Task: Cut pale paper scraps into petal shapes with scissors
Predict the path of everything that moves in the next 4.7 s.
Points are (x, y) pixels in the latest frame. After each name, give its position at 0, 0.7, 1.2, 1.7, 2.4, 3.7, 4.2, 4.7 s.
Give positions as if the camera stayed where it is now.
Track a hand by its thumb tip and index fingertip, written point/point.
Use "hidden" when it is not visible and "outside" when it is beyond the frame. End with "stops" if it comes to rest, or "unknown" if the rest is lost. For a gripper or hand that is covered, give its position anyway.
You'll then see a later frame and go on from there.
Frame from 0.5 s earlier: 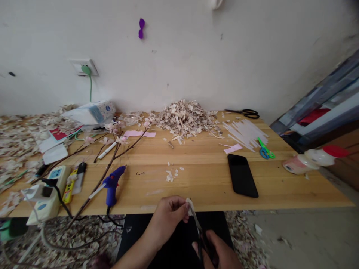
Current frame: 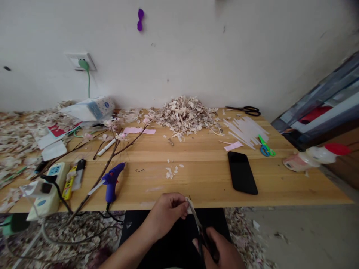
small pale paper petal: (189, 203) (189, 201) (189, 201) (189, 202) (191, 205) (191, 206) (192, 209) (191, 212)
left hand: (194, 203)/(190, 213) (196, 202)/(192, 212) (194, 205)/(189, 211) (193, 205)/(190, 214) (197, 207)/(192, 213) (197, 205)/(193, 214) (196, 209)/(192, 216) (192, 215)/(189, 220)
right hand: (198, 239)/(202, 246) (201, 239)/(202, 238) (202, 240)/(202, 238) (198, 238)/(202, 245) (199, 238)/(201, 243) (200, 240)/(199, 236) (202, 240)/(201, 235) (204, 245)/(201, 237)

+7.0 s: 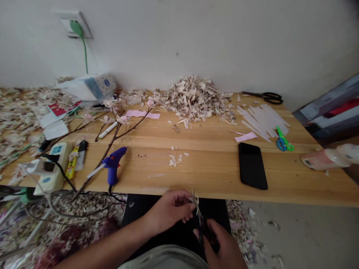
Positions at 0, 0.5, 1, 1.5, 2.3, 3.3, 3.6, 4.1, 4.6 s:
black-handled scissors: (201, 219) (201, 219) (200, 221) (201, 222) (200, 223) (200, 225) (199, 225) (199, 226) (223, 219)
small pale paper petal: (195, 203) (195, 203) (195, 204) (194, 205) (192, 206) (191, 207) (190, 208) (190, 210) (193, 204)
left hand: (200, 205)/(194, 209) (199, 202)/(192, 208) (202, 203)/(192, 207) (200, 210)/(191, 211) (197, 207)/(190, 213) (197, 211)/(190, 215) (197, 209)/(190, 216) (194, 215)/(188, 220) (196, 203)/(196, 209)
right hand: (201, 230)/(198, 226) (201, 233)/(200, 229) (198, 232)/(198, 229) (199, 235)/(199, 231) (198, 237)/(200, 238) (199, 239)/(199, 241) (199, 239)/(200, 241) (200, 241)/(201, 243) (207, 221)/(205, 222)

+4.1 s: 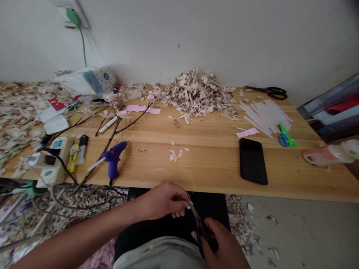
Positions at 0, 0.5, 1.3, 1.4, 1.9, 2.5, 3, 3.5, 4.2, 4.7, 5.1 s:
black-handled scissors: (199, 218) (222, 212) (202, 168) (190, 155) (209, 142) (208, 140) (208, 140) (207, 139) (204, 138) stops
small pale paper petal: (189, 203) (192, 197) (190, 171) (183, 161) (185, 150) hidden hidden hidden hidden hidden hidden
left hand: (194, 208)/(188, 212) (195, 196)/(196, 202) (184, 194)/(187, 195) (183, 193)/(186, 195) (170, 174)/(175, 160) (187, 159)/(192, 152) (176, 121)/(175, 125) (177, 105)/(174, 100) (171, 108)/(169, 103) (171, 105)/(169, 100) (175, 96)/(172, 95)
right hand: (199, 233)/(200, 235) (206, 214)/(205, 214) (194, 172)/(194, 172) (187, 161)/(187, 161) (200, 144)/(200, 144) (200, 142)/(201, 143) (200, 142)/(201, 144) (199, 142)/(199, 144) stops

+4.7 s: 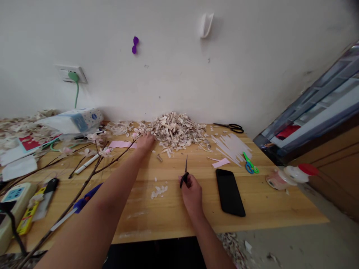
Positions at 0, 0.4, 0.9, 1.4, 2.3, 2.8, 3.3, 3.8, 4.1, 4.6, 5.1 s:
black-handled scissors: (185, 174) (185, 174) (186, 175) (190, 176) (175, 171) (175, 168) (180, 165) (179, 167) (179, 167) (177, 169) (176, 170)
larger pale paper scrap: hidden (154, 130) (160, 143) (167, 165) (168, 166) (165, 165) (168, 172) (167, 171) (168, 171) (168, 173) (167, 174)
left hand: (156, 141)/(154, 137) (160, 134)/(157, 132) (161, 139)/(161, 140) (164, 164)/(162, 163) (165, 169)/(163, 160) (161, 164)/(159, 158) (167, 169)/(165, 160) (167, 168)/(165, 168) (167, 168)/(166, 171) stops
right hand: (181, 177)/(181, 181) (180, 176)/(181, 181) (181, 177)/(181, 178) (179, 178)/(180, 175) (171, 170)/(171, 167) (169, 169)/(170, 169) (172, 168)/(173, 166) (171, 169)/(174, 168) (172, 168)/(174, 167) (170, 170)/(172, 169) (169, 170)/(171, 170)

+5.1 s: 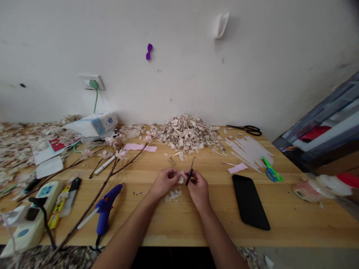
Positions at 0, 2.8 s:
larger pale paper scrap: (181, 178) (174, 170)
left hand: (182, 174)/(180, 176) (176, 167)/(177, 171)

